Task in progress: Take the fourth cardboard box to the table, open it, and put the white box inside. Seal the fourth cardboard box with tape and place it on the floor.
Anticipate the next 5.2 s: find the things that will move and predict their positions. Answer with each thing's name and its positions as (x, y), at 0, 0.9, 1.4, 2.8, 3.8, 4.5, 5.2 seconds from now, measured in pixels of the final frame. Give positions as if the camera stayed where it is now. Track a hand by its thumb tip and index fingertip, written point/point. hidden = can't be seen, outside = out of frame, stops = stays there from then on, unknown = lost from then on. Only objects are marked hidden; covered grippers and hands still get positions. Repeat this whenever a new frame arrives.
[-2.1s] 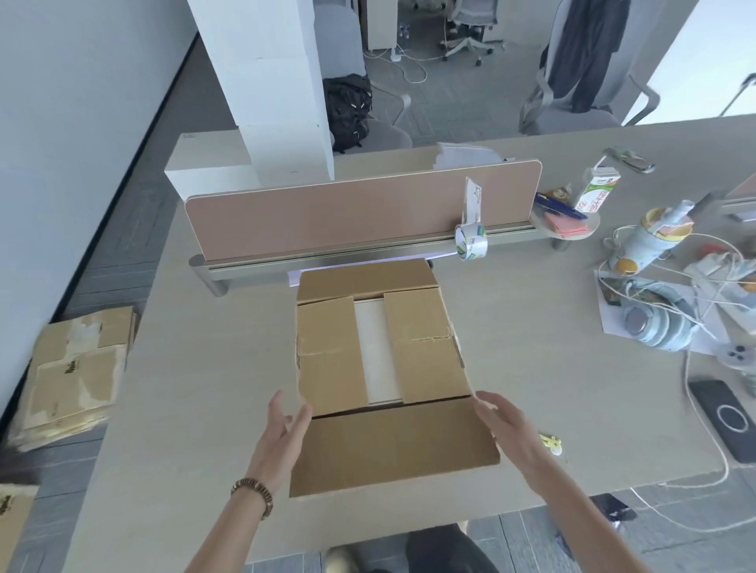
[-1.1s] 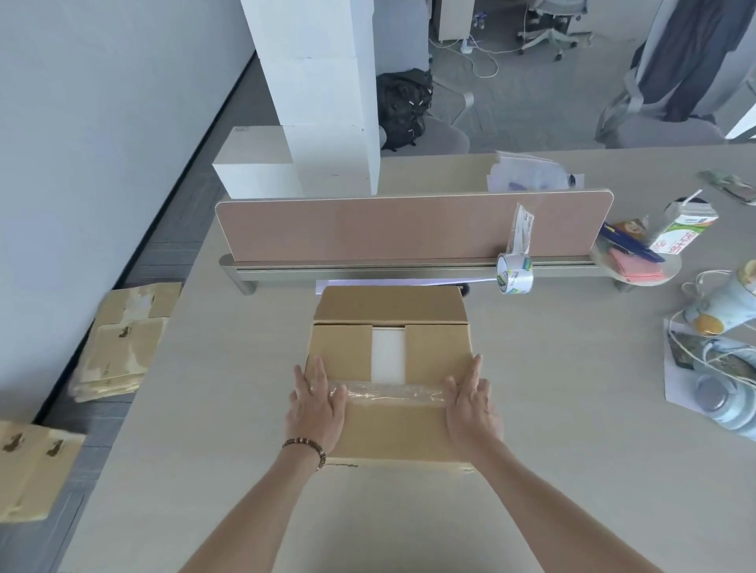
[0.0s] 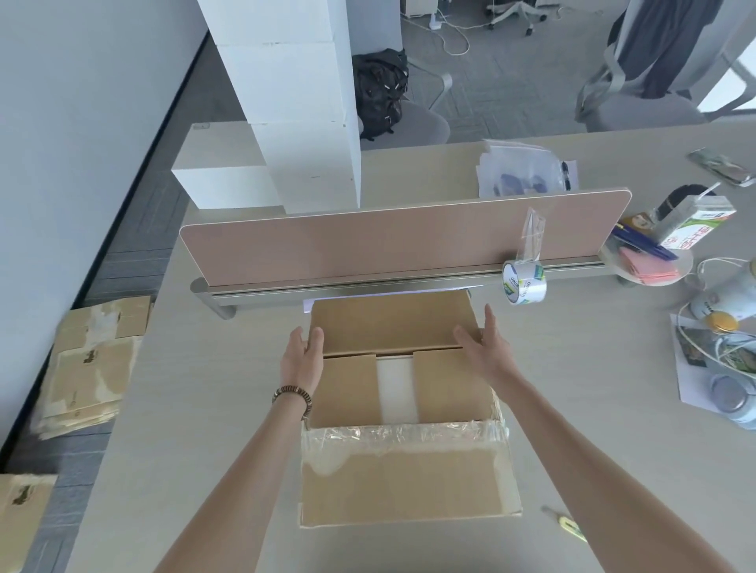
brown cardboard box: (402, 413) (402, 421) (401, 422) (425, 439) stops
roll of clear packing tape: (524, 282) (524, 282) (524, 282) (524, 282) (527, 282) (554, 294) (552, 295)
left hand: (317, 330)/(303, 327) (339, 393)/(325, 392) (336, 382)/(296, 365) (415, 336)/(408, 331) (534, 228)/(526, 231) (545, 226)/(547, 223) (548, 222)/(552, 220)
right hand: (456, 329)/(486, 305) (463, 391)/(465, 390) (466, 384)/(488, 353) (511, 361)/(525, 338) (537, 275)/(546, 295) (573, 278)/(594, 305) (572, 276)/(603, 300)

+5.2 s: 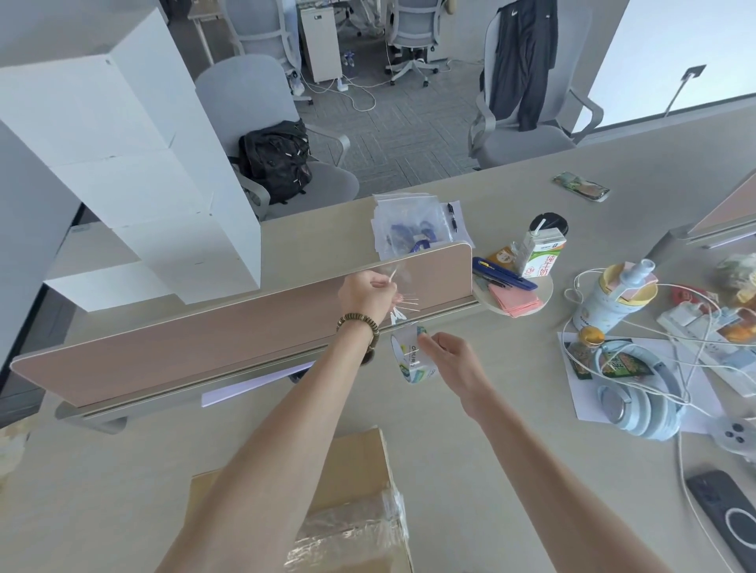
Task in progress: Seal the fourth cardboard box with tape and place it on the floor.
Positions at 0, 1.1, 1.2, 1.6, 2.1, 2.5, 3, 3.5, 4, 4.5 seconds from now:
roll of clear packing tape: (412, 354) (262, 545) (248, 563) outside (256, 554) (247, 558) (289, 542) (295, 538) (273, 552) (262, 561)
left hand: (388, 289)/(393, 285) (165, 500)/(164, 496) (138, 526)/(141, 525) outside outside outside outside (195, 565)/outside (167, 569)/(158, 535) outside/(173, 528)
right hand: (419, 337)/(445, 357) (241, 531)/(265, 548) (220, 552)/(245, 572) (189, 567)/(231, 569) (199, 557)/(233, 562) outside (227, 567)/(275, 568) (232, 560)/(274, 566) (237, 555)/(272, 560) (217, 567)/(277, 556)

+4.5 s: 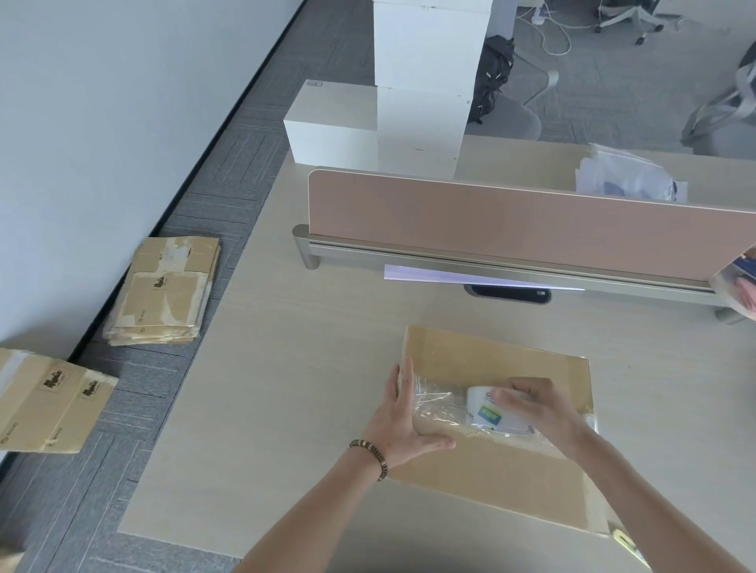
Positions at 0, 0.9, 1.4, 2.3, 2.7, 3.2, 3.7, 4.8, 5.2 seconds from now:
roll of clear packing tape: (496, 410) (564, 424) (599, 428) (625, 442) (608, 446) (603, 442) (619, 446) (560, 438) (572, 446)
left hand: (456, 444)/(406, 353) (463, 441)/(416, 355) (462, 440)/(416, 355) (460, 428)/(416, 355) (455, 426)/(409, 361) (561, 454)/(515, 372) (592, 460)/(581, 393) (535, 443)/(523, 385) (534, 440)/(526, 387)
right hand: (486, 394)/(528, 410) (554, 399)/(607, 422) (594, 402)/(636, 426) (615, 409)/(645, 447) (601, 410)/(621, 449) (619, 401)/(593, 412) (642, 407)/(609, 438) (558, 433)/(561, 437) (572, 426)/(587, 445)

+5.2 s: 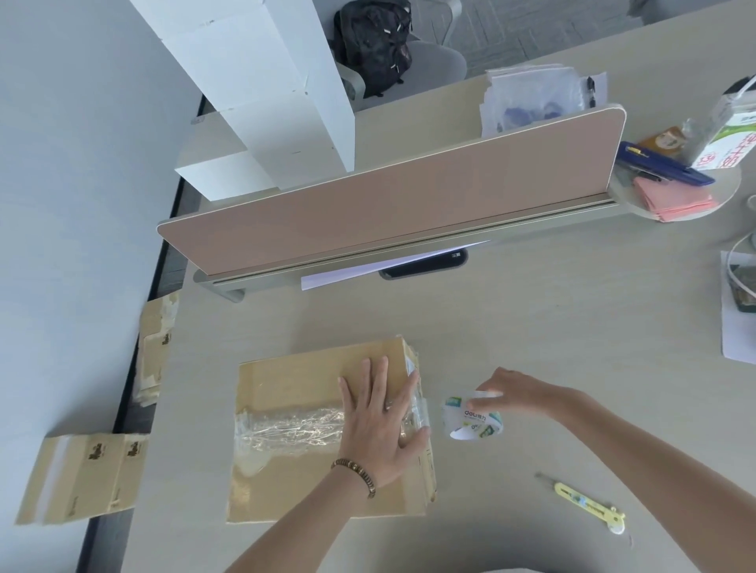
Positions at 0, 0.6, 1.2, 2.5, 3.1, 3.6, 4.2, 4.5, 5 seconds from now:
roll of clear packing tape: (472, 417) (503, 401) (514, 404) stops
yellow utility knife: (587, 504) (587, 504) (587, 504) (576, 498) (556, 496) (472, 431) (462, 412) (452, 408) (497, 461)
left hand: (423, 425)/(410, 372) (423, 423)/(412, 375) (422, 424)/(411, 374) (492, 394)/(495, 394) stops
right hand: (459, 401)/(498, 409) (485, 398)/(523, 403) (500, 397)/(525, 395) (570, 505)/(574, 476) (552, 505)/(550, 500) (480, 440)/(472, 417) (475, 431)/(467, 417) (465, 431)/(457, 412) (512, 463)/(505, 456)

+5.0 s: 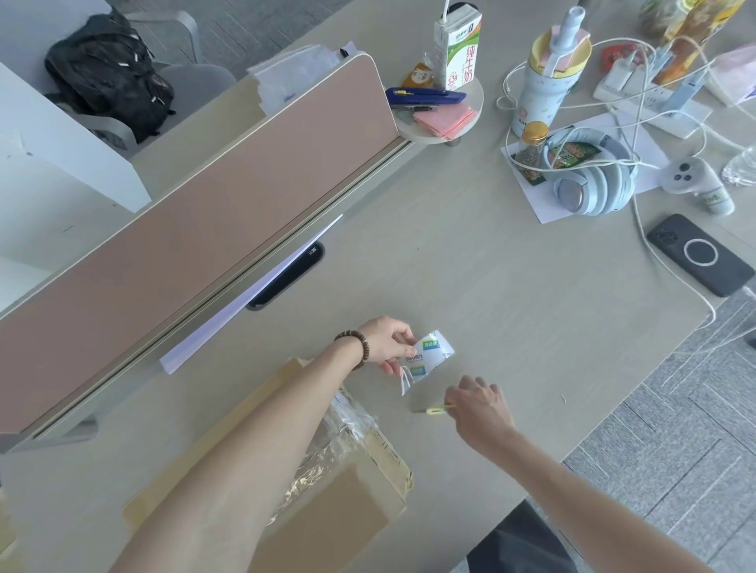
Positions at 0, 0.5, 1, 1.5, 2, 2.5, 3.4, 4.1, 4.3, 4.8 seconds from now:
roll of clear packing tape: (430, 352) (421, 360) (433, 350) (422, 297) (377, 211) (350, 179) (356, 191) stops
yellow utility knife: (442, 410) (466, 389) stops
left hand: (411, 352)/(410, 347) (411, 364)/(404, 342) (383, 355)/(384, 356) (373, 268)/(374, 268) (339, 147)/(333, 143) (320, 108)/(313, 109) (318, 107)/(303, 108) (318, 102)/(301, 100) (317, 108)/(302, 96) (263, 215)/(247, 191)
right hand: (454, 402)/(446, 400) (439, 376)/(416, 330) (446, 356)/(435, 330) (418, 321)/(437, 295) (377, 211)/(391, 210) (351, 170)/(365, 179) (354, 171)/(387, 188) (346, 163)/(370, 185) (345, 157)/(356, 173) (349, 177)/(358, 170)

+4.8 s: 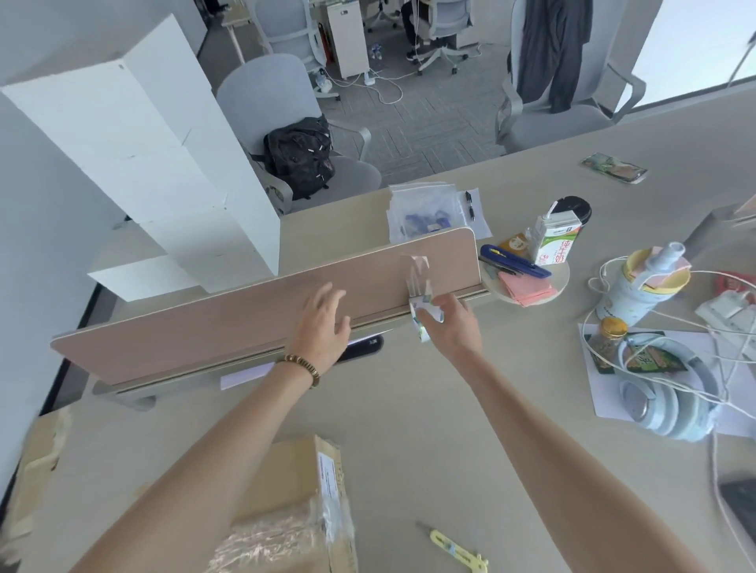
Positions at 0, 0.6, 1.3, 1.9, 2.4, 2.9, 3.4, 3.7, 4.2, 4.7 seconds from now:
brown cardboard box: (281, 517) (281, 517) (281, 517) (281, 517) (281, 517) (302, 485) (322, 474) (316, 473) (228, 516) outside
left hand: (342, 315)/(340, 293) (232, 535)/(222, 510) outside/(197, 537) outside/(199, 538) outside/(199, 538) outside outside outside outside outside
right hand: (419, 311)/(430, 306) (342, 484)/(342, 483) (354, 525)/(367, 498) (336, 536)/(349, 522) (327, 535)/(316, 520) outside outside outside/(314, 561) outside/(202, 555) outside

